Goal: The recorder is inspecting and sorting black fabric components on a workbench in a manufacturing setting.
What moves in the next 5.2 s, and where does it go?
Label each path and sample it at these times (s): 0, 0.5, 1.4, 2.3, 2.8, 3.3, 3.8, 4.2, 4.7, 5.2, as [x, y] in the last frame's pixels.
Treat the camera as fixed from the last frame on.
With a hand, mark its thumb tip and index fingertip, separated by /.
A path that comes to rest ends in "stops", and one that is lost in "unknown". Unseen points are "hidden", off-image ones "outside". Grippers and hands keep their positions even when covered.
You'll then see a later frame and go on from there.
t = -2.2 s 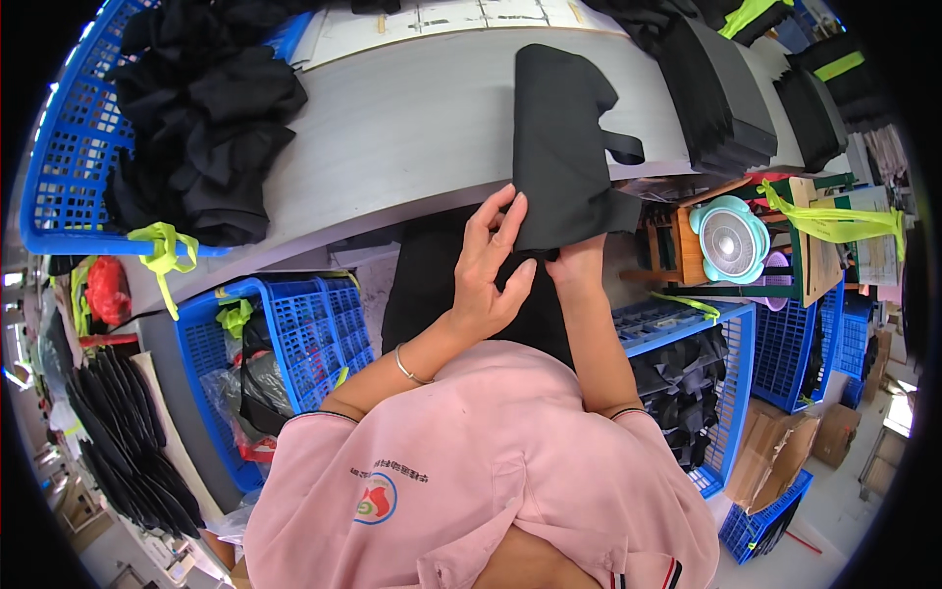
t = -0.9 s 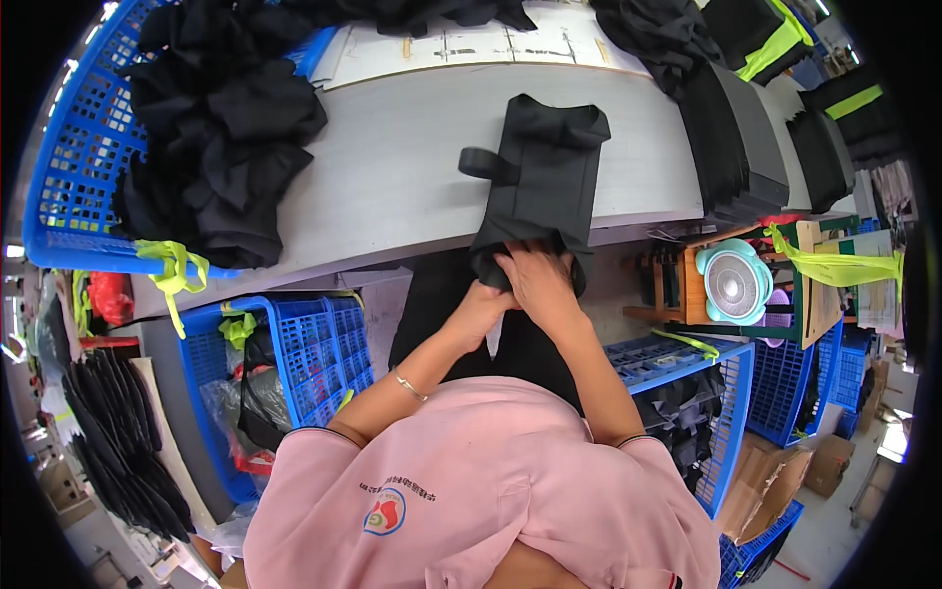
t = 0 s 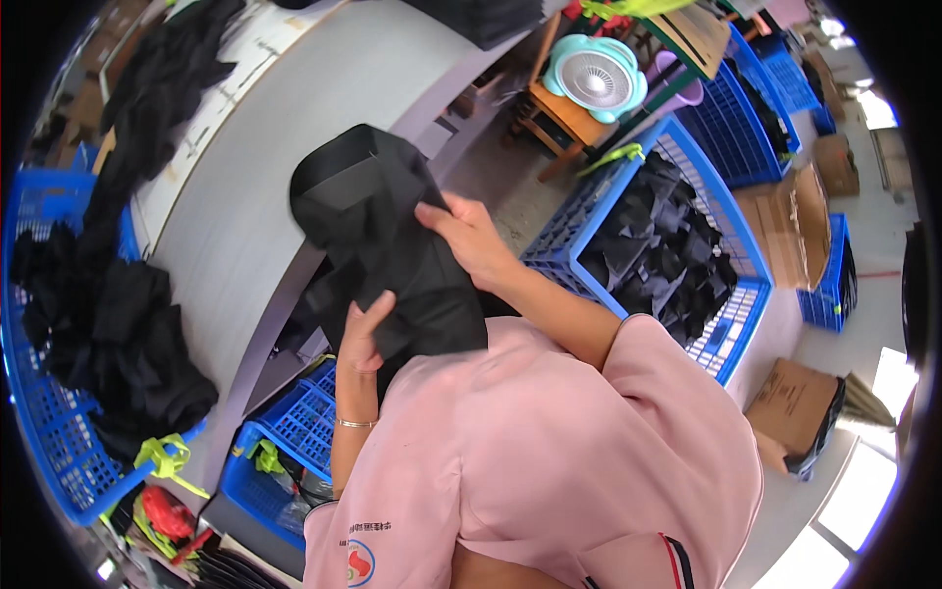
black fabric pouch with strap loop: [386, 243] [620, 206] hidden hidden hidden hidden hidden hidden hidden hidden
black fabric pouch with strap loop: [135, 302] [135, 302] [129, 305] [293, 211] [275, 221] [306, 273] [329, 258] [371, 255] [368, 209] [358, 253]
left hand: [397, 299]/[401, 276] [417, 301]/[419, 289] [160, 296]/[151, 292] [348, 216]/[322, 192] [344, 217]/[334, 205] [406, 257]/[403, 243] [417, 267]/[381, 244] [385, 248]/[361, 225] [421, 240]/[403, 234] [311, 218]/[315, 221]
right hand: [424, 211]/[408, 207] [654, 201]/[650, 203] [502, 215]/[488, 198] [361, 212]/[359, 225] [357, 220]/[351, 210] [347, 268]/[327, 260] [387, 210]/[361, 214] [372, 223]/[355, 219] [398, 203]/[387, 208] [372, 254]/[382, 253]

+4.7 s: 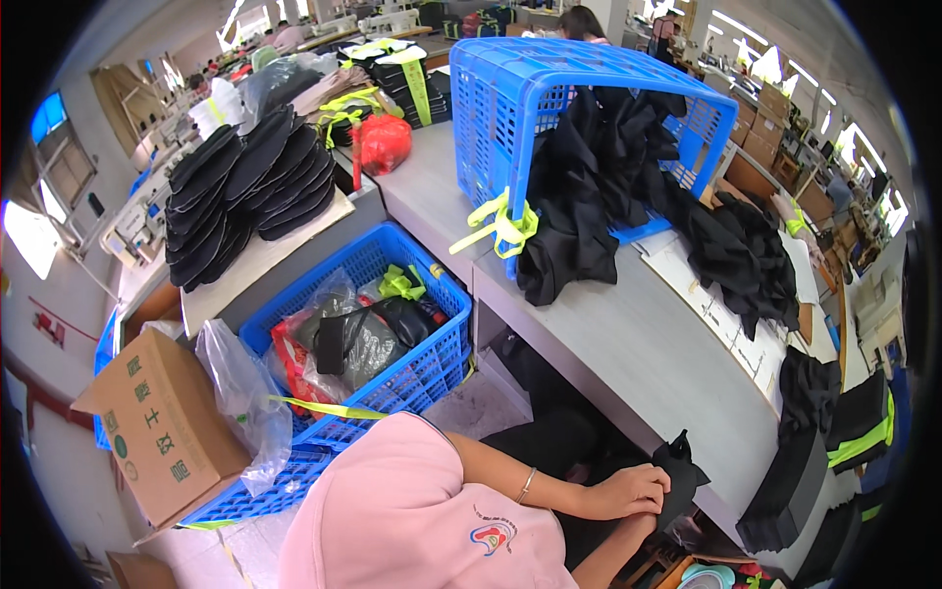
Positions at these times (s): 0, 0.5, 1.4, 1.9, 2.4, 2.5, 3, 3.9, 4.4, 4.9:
black fabric pouch with strap loop: [674, 480] [659, 479] [631, 457] [639, 470] [635, 495] [645, 472] [608, 501] [632, 482] [616, 467] [599, 447]
left hand: [651, 515]/[657, 504] [672, 438]/[666, 437] [635, 433]/[639, 436] [643, 442]/[652, 446] [646, 458]/[655, 468] [648, 446]/[658, 451] [645, 462]/[643, 484] [624, 445]/[631, 467] [663, 433]/[681, 449] [627, 454]/[642, 441]
right hand: [651, 486]/[647, 477] [642, 481]/[632, 483] [640, 502]/[645, 497] [668, 494]/[661, 487] [679, 496]/[669, 493] [677, 497]/[676, 493] [629, 466]/[617, 469] [551, 487]/[546, 488] [549, 475]/[547, 469] [645, 471]/[679, 465]

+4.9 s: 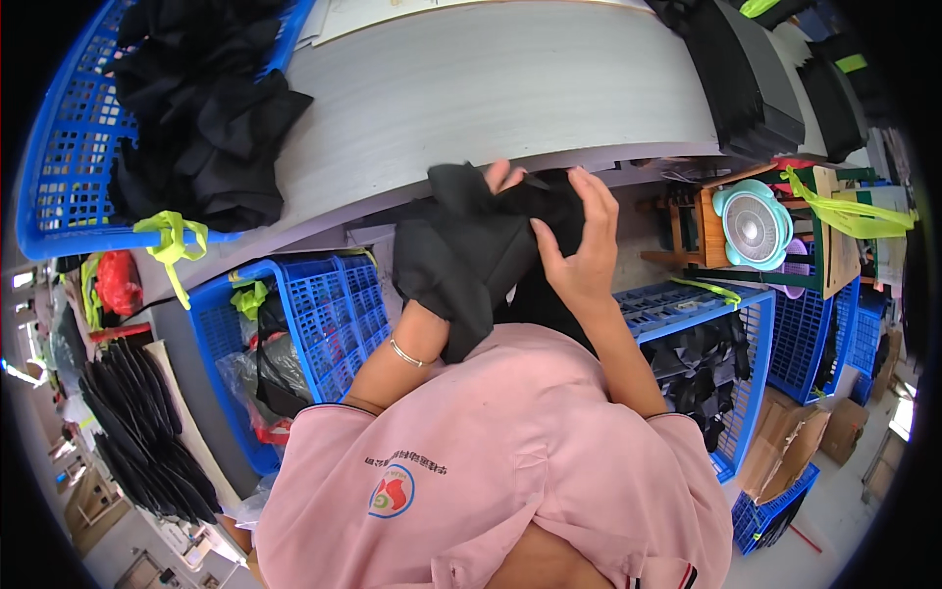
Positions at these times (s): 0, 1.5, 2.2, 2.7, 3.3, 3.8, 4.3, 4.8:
black fabric pouch with strap loop: [468, 253] [490, 270] [537, 142] [540, 74] [571, 93] [556, 86] [536, 66] [526, 90]
left hand: [508, 219]/[512, 185] [515, 258]/[518, 220] [497, 233]/[504, 217] [449, 110]/[438, 95] [492, 72]/[536, 76] [533, 133]/[535, 116] [518, 134]/[500, 122] [474, 132]/[474, 81]
right hand: [547, 217]/[576, 181] [598, 238]/[584, 230] [610, 31]/[614, 5] [583, 128]/[584, 113] [594, 129]/[584, 119] [572, 138]/[570, 129] [569, 125]/[575, 116] [582, 144]/[583, 131]

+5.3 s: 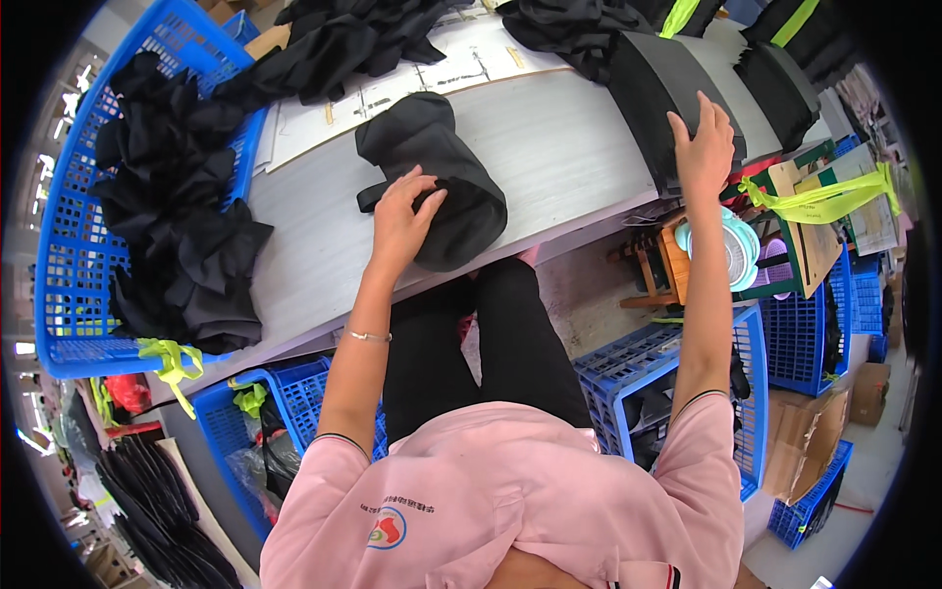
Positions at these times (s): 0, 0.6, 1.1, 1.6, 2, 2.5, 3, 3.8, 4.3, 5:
black fabric pouch with strap loop: [439, 177] [418, 179] [418, 179] [418, 179] [419, 174] [454, 172] [470, 229] [504, 245] [501, 247] [484, 219]
flat dark gray stiffener sheet: [684, 88] [586, 193] [492, 309] [476, 305] [494, 298] hidden hidden hidden hidden hidden
left hand: [439, 194]/[431, 187] [501, 272]/[529, 260] [465, 325]/[527, 273] [491, 311]/[498, 287] [418, 250]/[411, 231] [481, 285]/[491, 272] [487, 335]/[516, 328] [492, 320]/[499, 275] [496, 334]/[501, 282] [451, 307]/[443, 276]
right hand: [674, 118]/[690, 104] [577, 260]/[581, 257] [529, 386]/[529, 384] [519, 356]/[520, 337] [526, 329]/[529, 302] [484, 273]/[488, 259] [490, 292]/[492, 286] [542, 264]/[523, 250] [536, 262]/[520, 252] [488, 282]/[490, 258]

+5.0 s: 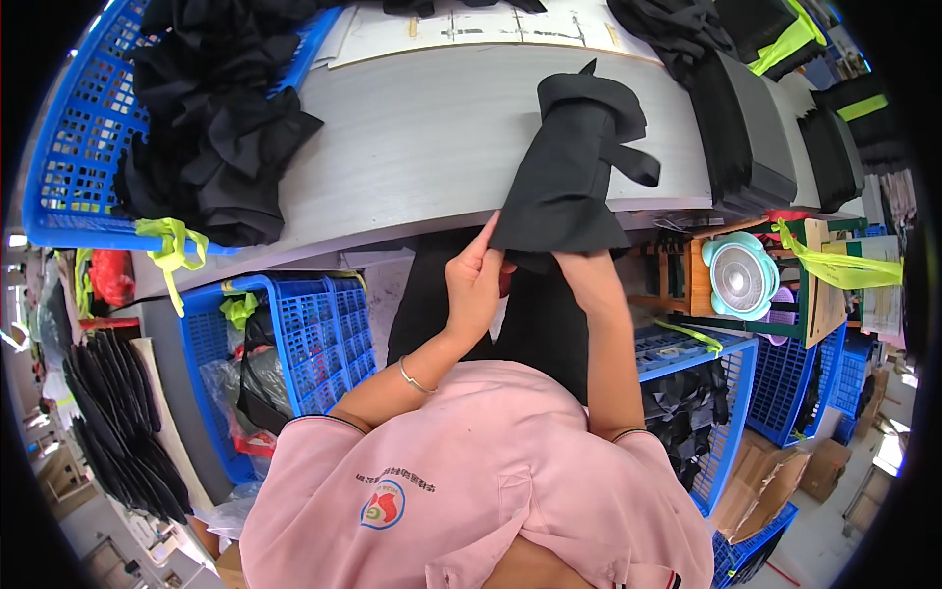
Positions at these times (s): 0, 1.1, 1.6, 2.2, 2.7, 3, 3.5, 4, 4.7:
black fabric pouch with strap loop: [570, 169] [557, 167] [549, 179] [519, 183] [515, 180] [523, 176] [508, 246] [561, 324] [575, 374]
left hand: [503, 247]/[502, 215] [515, 271]/[525, 269] [475, 162]/[489, 175] [397, 121]/[408, 109] [478, 73]/[489, 59] [448, 211]/[423, 177] [483, 266]/[481, 247] [503, 286]/[522, 279] [520, 308]/[536, 281]
right hand: [550, 232]/[554, 211] [524, 249]/[520, 226] [564, 251]/[553, 225] [572, 242]/[566, 245] [570, 262]/[578, 257] [536, 280]/[526, 258] [583, 323]/[585, 312] [607, 316]/[599, 324] [613, 379]/[610, 373]

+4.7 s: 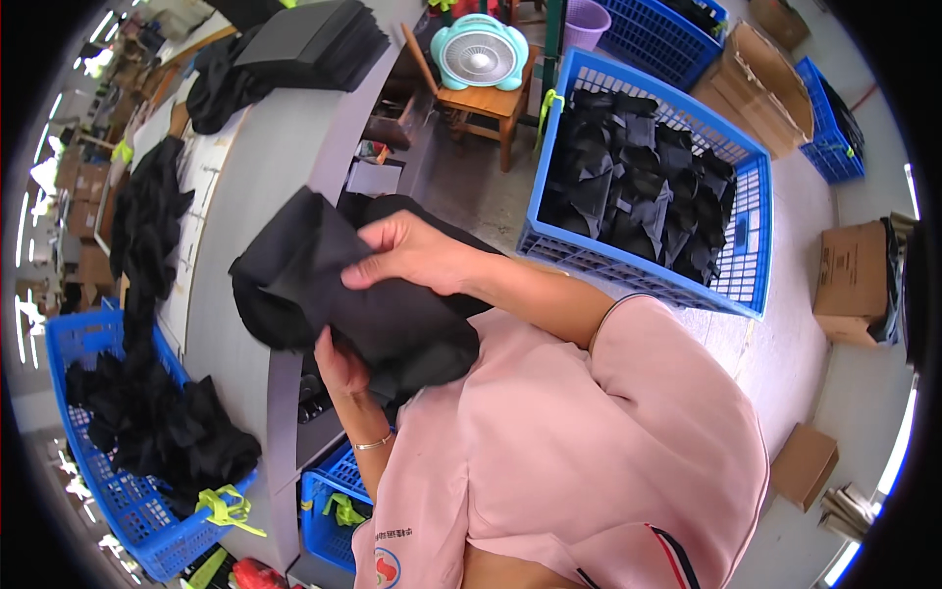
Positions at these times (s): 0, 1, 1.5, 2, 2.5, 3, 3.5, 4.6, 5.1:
black fabric pouch with strap loop: [191, 408] [191, 408] [191, 412] [217, 326] [265, 250] [299, 235] [322, 231] [332, 234] [262, 293]
left hand: [323, 317]/[327, 291] [373, 298]/[372, 281] [219, 400]/[197, 408] [238, 351]/[219, 338] [265, 285]/[242, 271] [384, 237]/[368, 214] [415, 270]/[373, 229] [273, 242]/[278, 245] [198, 292]/[205, 289]
right hand: [353, 272]/[357, 270] [704, 209]/[713, 194] [549, 174]/[546, 152] [308, 305]/[272, 273] [315, 229]/[310, 226] [309, 230]/[296, 218] [297, 235]/[288, 230] [310, 240]/[306, 236] [363, 257]/[359, 249]

